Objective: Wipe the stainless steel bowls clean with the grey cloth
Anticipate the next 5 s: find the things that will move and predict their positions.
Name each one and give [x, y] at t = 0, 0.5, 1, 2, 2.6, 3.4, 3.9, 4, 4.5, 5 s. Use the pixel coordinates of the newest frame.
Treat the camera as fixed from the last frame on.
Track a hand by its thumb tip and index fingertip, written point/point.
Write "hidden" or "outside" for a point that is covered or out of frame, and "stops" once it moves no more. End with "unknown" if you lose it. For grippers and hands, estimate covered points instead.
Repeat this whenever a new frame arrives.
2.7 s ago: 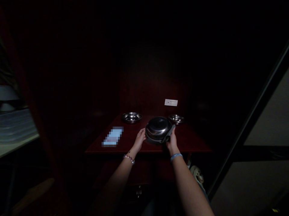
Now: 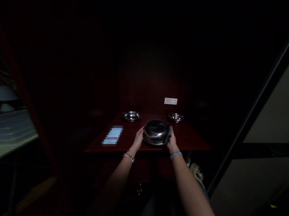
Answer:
stainless steel bowl: [156, 132] [156, 132] [159, 131] [152, 131] [150, 132] [149, 137] [150, 134] [151, 134] [148, 132] [147, 133]
grey cloth: [168, 136] [168, 136] [171, 135] [161, 137] [169, 129] [158, 127] [149, 134] [150, 134] [157, 129] [153, 132]
left hand: [145, 128]/[146, 126] [144, 128]/[145, 126] [147, 130]/[148, 128] [141, 128]/[142, 129] [138, 128]/[139, 130] [141, 127]/[144, 129] [139, 128]/[141, 129] [138, 128]/[141, 129] [137, 130]/[140, 127] [137, 131]/[141, 127]
right hand: [170, 126]/[165, 128] [170, 127]/[165, 128] [174, 129]/[169, 127] [166, 128]/[161, 131] [173, 127]/[168, 126] [152, 129]/[153, 123] [145, 144]/[140, 133] [146, 144]/[140, 134] [157, 133]/[158, 123] [152, 142]/[145, 131]

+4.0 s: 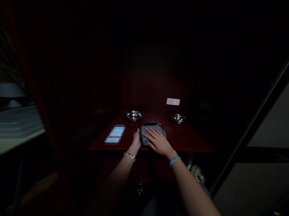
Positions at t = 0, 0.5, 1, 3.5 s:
stainless steel bowl: [153, 134] [150, 131] [149, 133] [149, 123]
grey cloth: [152, 134] [160, 129] [155, 132] [155, 129]
right hand: [148, 144]/[143, 134] [159, 133]/[160, 123] [154, 142]/[147, 131] [155, 134]/[153, 131]

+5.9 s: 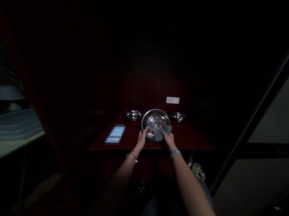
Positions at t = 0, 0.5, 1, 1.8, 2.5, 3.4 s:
left hand: [147, 127]/[148, 126] [152, 129]/[151, 126] [148, 130]/[148, 128] [154, 131]/[149, 124] [147, 130]/[147, 127] [152, 131]/[148, 124]

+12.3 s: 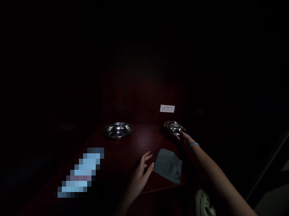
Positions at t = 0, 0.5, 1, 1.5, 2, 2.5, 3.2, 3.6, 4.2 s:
stainless steel bowl: [118, 130] [118, 130] [118, 130] [118, 130] [118, 130] [118, 130] [121, 130] [131, 117] [151, 150]
left hand: [152, 162]/[150, 152] [152, 162]/[149, 153] [145, 159]/[146, 157] [128, 135]/[127, 133] [127, 136]/[124, 135] [121, 138]/[119, 138] [121, 134]/[120, 132] [131, 128]/[133, 125] [141, 169]/[126, 151]

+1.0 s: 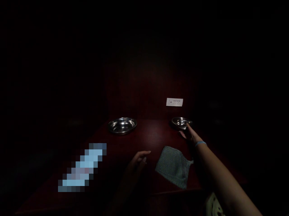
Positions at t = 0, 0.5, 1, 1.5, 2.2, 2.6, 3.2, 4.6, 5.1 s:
grey cloth: [174, 166] [174, 166] [174, 166] [174, 166] [174, 166] [174, 166] [174, 166] [192, 143] [155, 156]
stainless steel bowl: [122, 125] [122, 125] [122, 125] [122, 125] [124, 125] [130, 111] [152, 149] [150, 148] [155, 154]
left hand: [146, 158]/[149, 155] [131, 130]/[131, 128] [129, 132]/[127, 130] [124, 134]/[122, 133] [124, 130]/[123, 127] [131, 124]/[134, 121] [140, 170]/[123, 149] [134, 145]/[138, 142] [136, 146]/[141, 144]
right hand: [186, 124]/[183, 127] [172, 134]/[172, 131] [155, 158]/[152, 155] [155, 159]/[150, 159] [155, 160]/[150, 162] [161, 146]/[157, 144] [168, 152]/[163, 144] [191, 145]/[189, 145] [149, 162]/[146, 155]

